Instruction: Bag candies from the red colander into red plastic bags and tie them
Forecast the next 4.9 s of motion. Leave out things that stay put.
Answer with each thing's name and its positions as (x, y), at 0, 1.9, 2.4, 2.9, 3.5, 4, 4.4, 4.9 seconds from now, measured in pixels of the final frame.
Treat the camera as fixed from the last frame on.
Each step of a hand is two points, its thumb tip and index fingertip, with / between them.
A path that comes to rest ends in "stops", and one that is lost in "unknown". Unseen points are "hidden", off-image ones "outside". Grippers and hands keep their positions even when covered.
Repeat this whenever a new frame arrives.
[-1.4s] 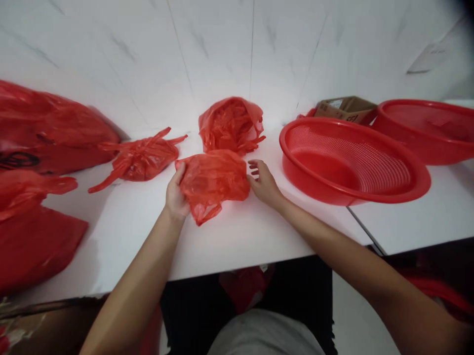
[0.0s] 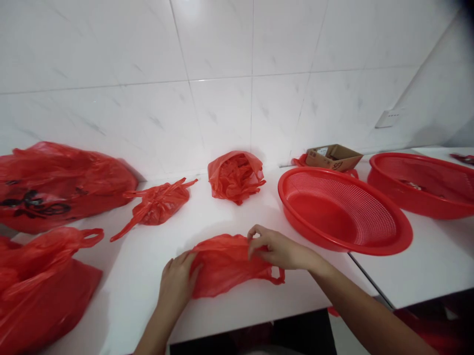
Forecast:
red plastic bag: (226, 264) (219, 247) (222, 248) (230, 247) (239, 267) (234, 257) (234, 257) (233, 260)
red plastic colander: (342, 212) (390, 259) (344, 219) stops
bunch of red and gold wrapped candies: hidden (350, 225) (350, 225) (311, 230) (247, 239) (234, 238) stops
bunch of red wrapped candies: hidden (305, 223) (305, 223) (305, 223) (305, 223) (301, 221) (299, 220) (258, 214)
left hand: (195, 264)/(201, 258) (195, 264)/(184, 240) (191, 273)/(189, 252) (198, 271)/(194, 251) (216, 269)/(213, 242) (213, 266)/(207, 240) (214, 268)/(205, 242) (215, 270)/(202, 242)
right hand: (260, 251)/(249, 257) (320, 258)/(315, 240) (320, 205)/(318, 189) unknown

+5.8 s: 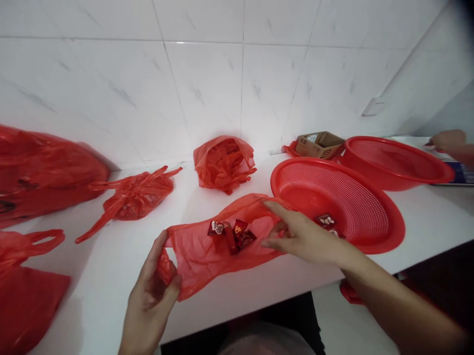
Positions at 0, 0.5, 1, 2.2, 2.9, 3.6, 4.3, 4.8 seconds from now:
red plastic bag: (221, 245) (233, 242) (228, 240) (236, 249) stops
bunch of red wrapped candies: (242, 235) (242, 235) (242, 235) (242, 236) (241, 237) (240, 238) (247, 241) (253, 244)
bunch of dark red and white wrapped candies: (327, 225) (330, 229) hidden (215, 245) stops
left hand: (182, 264)/(164, 233) (194, 270)/(174, 238) (183, 270)/(148, 243) (195, 276)/(195, 262) (201, 274)/(199, 261) (199, 275)/(198, 262) (196, 274)/(195, 261) (188, 275)/(188, 261)
right hand: (265, 237)/(256, 199) (335, 234)/(321, 223) unknown

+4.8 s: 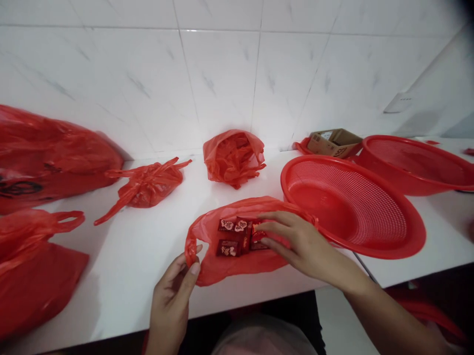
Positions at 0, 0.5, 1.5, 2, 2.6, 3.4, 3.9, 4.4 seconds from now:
red plastic bag: (241, 243) (241, 244) (238, 244) (232, 219) (240, 242) (232, 224) (236, 225) (236, 227)
red plastic colander: (352, 205) (352, 213) (367, 202) stops
left hand: (197, 261)/(196, 248) (191, 257)/(188, 245) (146, 158)/(139, 147) (168, 167)/(160, 132) (228, 174)/(231, 187) (220, 205)/(230, 204) (212, 203)/(221, 202) (213, 203)/(218, 212)
right hand: (266, 239)/(254, 228) (307, 254)/(300, 232) (339, 138)/(351, 128) (317, 139)/(320, 125) (240, 178)/(225, 172) (234, 182)/(223, 181) (252, 189)/(253, 198) (243, 199)/(250, 198)

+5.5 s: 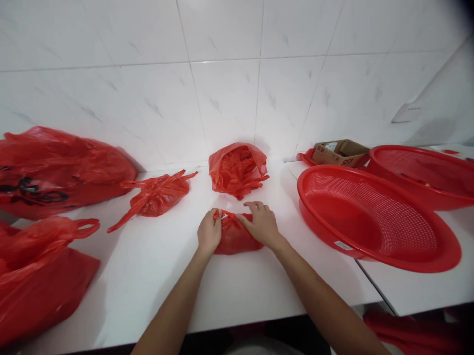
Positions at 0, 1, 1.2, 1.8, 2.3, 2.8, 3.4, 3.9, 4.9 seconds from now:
red plastic bag: (236, 235) (236, 233) (240, 232) (242, 233) (245, 229) (243, 218) (248, 219) (208, 220) (158, 212)
left hand: (219, 211)/(222, 221) (220, 213)/(220, 214) (219, 213)/(219, 215) (220, 212)/(219, 214) (221, 213)/(219, 215) (210, 206)/(210, 212) (242, 213)/(243, 206) (200, 209)/(199, 212) (156, 203)/(155, 186)
right hand: (241, 215)/(247, 206) (245, 218)/(247, 216) (259, 207)/(260, 213) (260, 220)/(260, 218) (272, 203)/(271, 200) (280, 203)/(286, 202) (260, 210)/(265, 193) (259, 213)/(256, 204) (256, 215)/(252, 211)

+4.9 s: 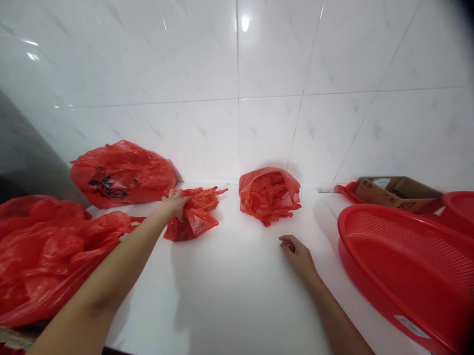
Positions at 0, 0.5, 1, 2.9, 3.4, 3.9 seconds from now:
red plastic bag: (190, 221) (194, 213) (196, 206) stops
red plastic colander: (460, 210) (460, 210) (460, 210) outside outside (359, 299)
left hand: (189, 212)/(191, 196) (202, 199)/(200, 193) (215, 231)/(214, 213) (248, 242)/(244, 226) (248, 242)/(244, 226) unknown
right hand: (285, 247)/(280, 241) (284, 245)/(279, 241) (286, 248)/(280, 243) outside unknown

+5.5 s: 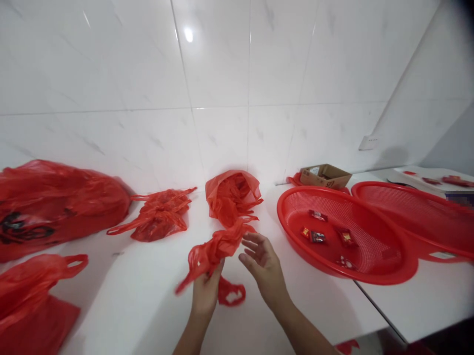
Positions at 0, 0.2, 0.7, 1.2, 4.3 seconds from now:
red plastic bag: (216, 255) (229, 273) (244, 285) (220, 290) (258, 325)
left hand: (222, 258)/(225, 250) (243, 280)/(246, 288) (196, 301)/(212, 286) (185, 286)/(182, 283) (208, 293)/(206, 268)
right hand: (240, 257)/(245, 238) (235, 259)/(234, 261) (260, 243)/(259, 245) (253, 259)/(254, 256) (311, 235)/(310, 235)

